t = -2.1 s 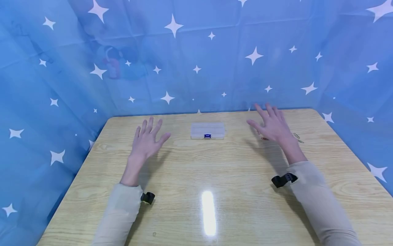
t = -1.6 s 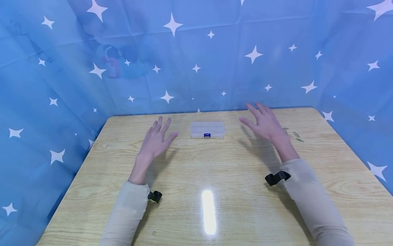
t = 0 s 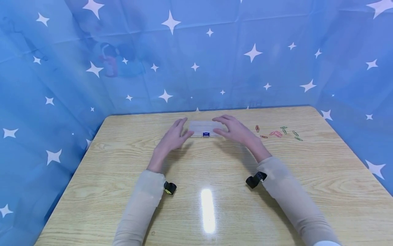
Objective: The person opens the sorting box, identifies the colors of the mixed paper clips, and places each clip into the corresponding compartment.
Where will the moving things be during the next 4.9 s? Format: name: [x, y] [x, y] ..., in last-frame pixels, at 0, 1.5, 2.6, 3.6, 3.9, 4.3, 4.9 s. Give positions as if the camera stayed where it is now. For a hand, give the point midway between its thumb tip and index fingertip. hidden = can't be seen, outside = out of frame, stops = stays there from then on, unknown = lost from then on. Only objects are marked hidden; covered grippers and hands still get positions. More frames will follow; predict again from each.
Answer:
right hand: [218, 125] [214, 133] [221, 130] [223, 124] [224, 121] [224, 115] [227, 114]

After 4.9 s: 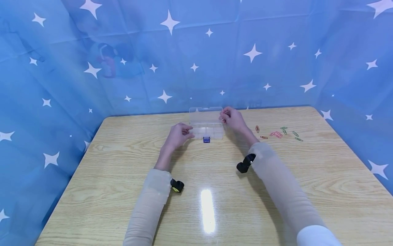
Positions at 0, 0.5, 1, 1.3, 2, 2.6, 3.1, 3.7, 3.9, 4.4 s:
red paper clip: [264, 137] [264, 137] [264, 137] [264, 137] [264, 137] [264, 137] [264, 137] [263, 136] [263, 136] [255, 130]
right hand: [226, 114] [226, 116] [227, 117] [228, 117] [242, 120] [258, 125] [269, 134] [271, 138] [271, 138] [263, 132]

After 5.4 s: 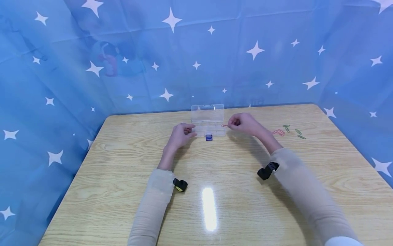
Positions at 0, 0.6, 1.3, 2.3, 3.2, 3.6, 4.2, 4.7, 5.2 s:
red paper clip: [225, 126] [221, 134] stops
red paper clip: [260, 127] [260, 127] [260, 127] [260, 127] [257, 128] [256, 126] [244, 123] [231, 124] [222, 126]
right hand: [234, 126] [229, 129] [244, 122] [267, 127] [265, 128] [264, 128] [251, 124] [238, 125] [228, 128]

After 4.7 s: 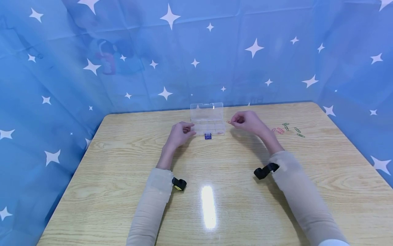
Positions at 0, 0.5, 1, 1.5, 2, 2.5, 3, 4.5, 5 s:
red paper clip: [230, 122] [221, 125] [220, 129] stops
red paper clip: [252, 126] [252, 126] [252, 126] [252, 126] [252, 126] [252, 126] [252, 126] [236, 123] [227, 122]
right hand: [237, 124] [227, 126] [228, 126] [230, 124] [240, 119] [253, 119] [256, 124] [244, 124] [235, 124]

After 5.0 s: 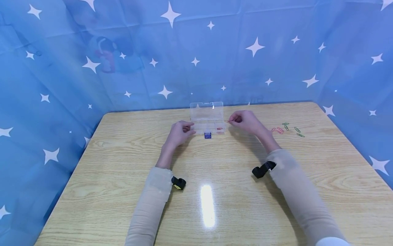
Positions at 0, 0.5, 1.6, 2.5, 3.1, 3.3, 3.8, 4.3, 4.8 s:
red paper clip: [227, 121] [220, 124] [220, 128] stops
pink paper clip: [273, 129] [273, 129] [273, 129] [273, 129] [273, 129] [273, 130] [270, 129] [260, 124] [243, 121]
right hand: [236, 123] [229, 125] [240, 123] [271, 123] [278, 129] [279, 130] [276, 129] [267, 125] [250, 122]

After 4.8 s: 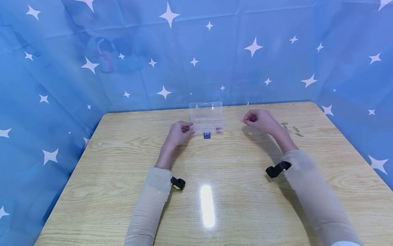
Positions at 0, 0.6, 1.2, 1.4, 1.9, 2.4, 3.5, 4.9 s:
pink paper clip: [242, 121] [220, 121] [212, 125] [212, 128] stops
right hand: [249, 122] [228, 123] [219, 126] [219, 126] [221, 125] [230, 125] [267, 128] [284, 133]

